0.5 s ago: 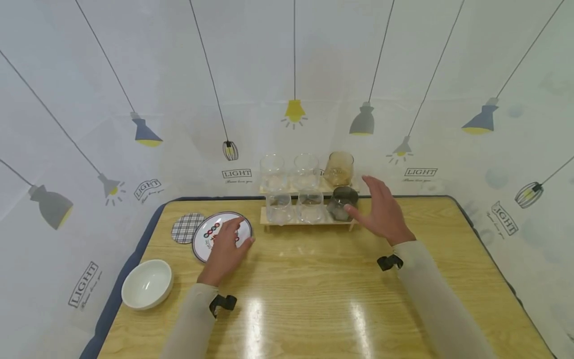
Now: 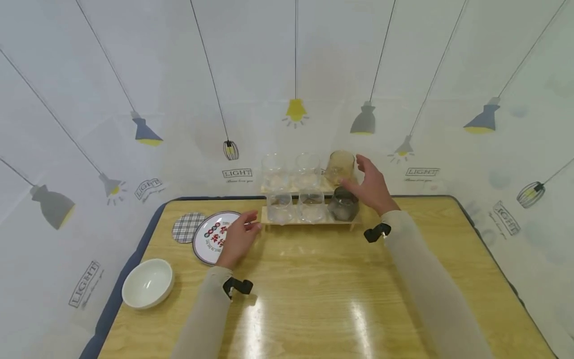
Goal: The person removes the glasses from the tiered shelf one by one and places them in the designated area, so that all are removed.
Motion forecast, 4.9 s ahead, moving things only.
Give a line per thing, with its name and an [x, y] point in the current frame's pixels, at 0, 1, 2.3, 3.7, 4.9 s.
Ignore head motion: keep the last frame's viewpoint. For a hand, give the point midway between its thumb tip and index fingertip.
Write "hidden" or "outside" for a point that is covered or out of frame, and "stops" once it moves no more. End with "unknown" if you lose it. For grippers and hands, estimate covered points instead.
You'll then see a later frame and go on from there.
amber glass: [340, 168] [343, 169] [381, 197] stops
right hand: [346, 168] [343, 166] [378, 193] [364, 175] [312, 167]

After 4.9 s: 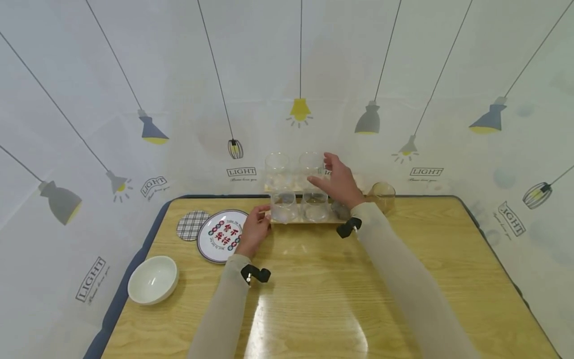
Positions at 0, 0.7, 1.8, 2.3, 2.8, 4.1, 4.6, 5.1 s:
tall clear glass: [311, 169] [312, 168] [373, 160] [406, 170] [415, 196] stops
right hand: [316, 166] [310, 166] [371, 156] [403, 168] [412, 188] [409, 170] [381, 158] [341, 156]

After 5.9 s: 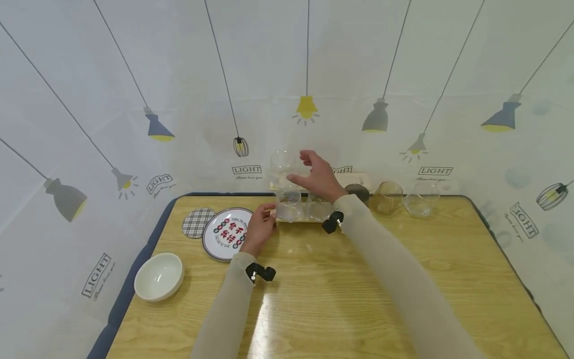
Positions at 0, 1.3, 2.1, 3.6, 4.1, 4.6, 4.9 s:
tall clear glass: [283, 168] [293, 161] [340, 150] [451, 172] [461, 191] [458, 201] [458, 200]
right hand: [294, 165] [294, 161] [341, 151] [447, 170] [457, 187] [457, 200] [458, 201]

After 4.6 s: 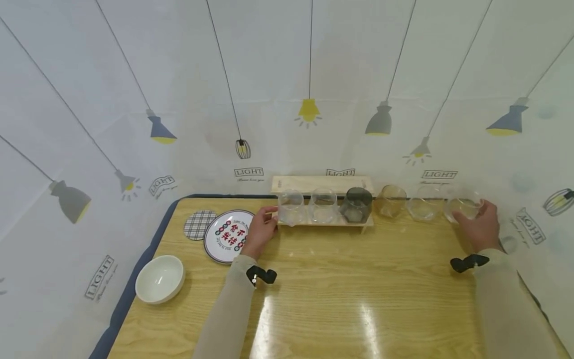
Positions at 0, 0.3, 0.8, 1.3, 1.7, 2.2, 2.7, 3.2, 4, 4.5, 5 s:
dark smoky glass: [356, 205] [356, 205] [356, 205] [356, 205] [356, 205] [356, 205] [356, 205] [357, 205] [388, 212] [399, 225] [397, 226]
right hand: [461, 204] [462, 205] [471, 196] [454, 185] [418, 183] [372, 194] [358, 200] [356, 199] [386, 207] [397, 217] [397, 218]

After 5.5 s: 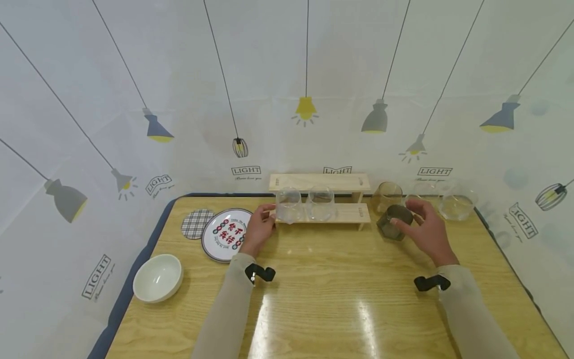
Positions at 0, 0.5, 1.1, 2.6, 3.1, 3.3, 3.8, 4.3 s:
short clear glass: [320, 203] [320, 203] [320, 203] [344, 203] [398, 200] [418, 201] [439, 209] [435, 220]
right hand: [395, 209] [383, 195] [342, 193] [344, 199] [396, 195] [415, 195] [435, 204] [432, 216]

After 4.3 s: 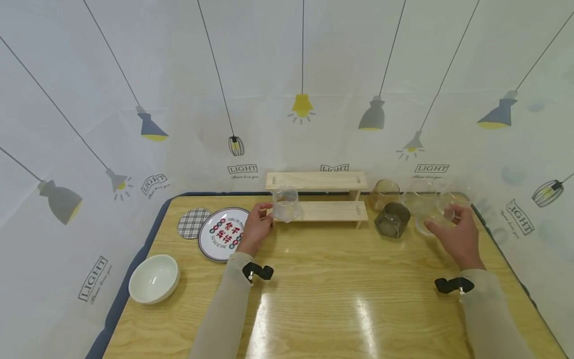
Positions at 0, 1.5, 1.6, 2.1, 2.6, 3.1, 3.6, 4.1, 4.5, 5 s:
short clear glass: [286, 203] [286, 203] [286, 203] [286, 203] [286, 203] [286, 203] [287, 202] [298, 205] [324, 206] [375, 202]
right hand: [429, 214] [413, 198] [404, 197] [357, 193] [317, 193] [292, 197] [287, 199] [298, 202] [324, 202] [374, 201]

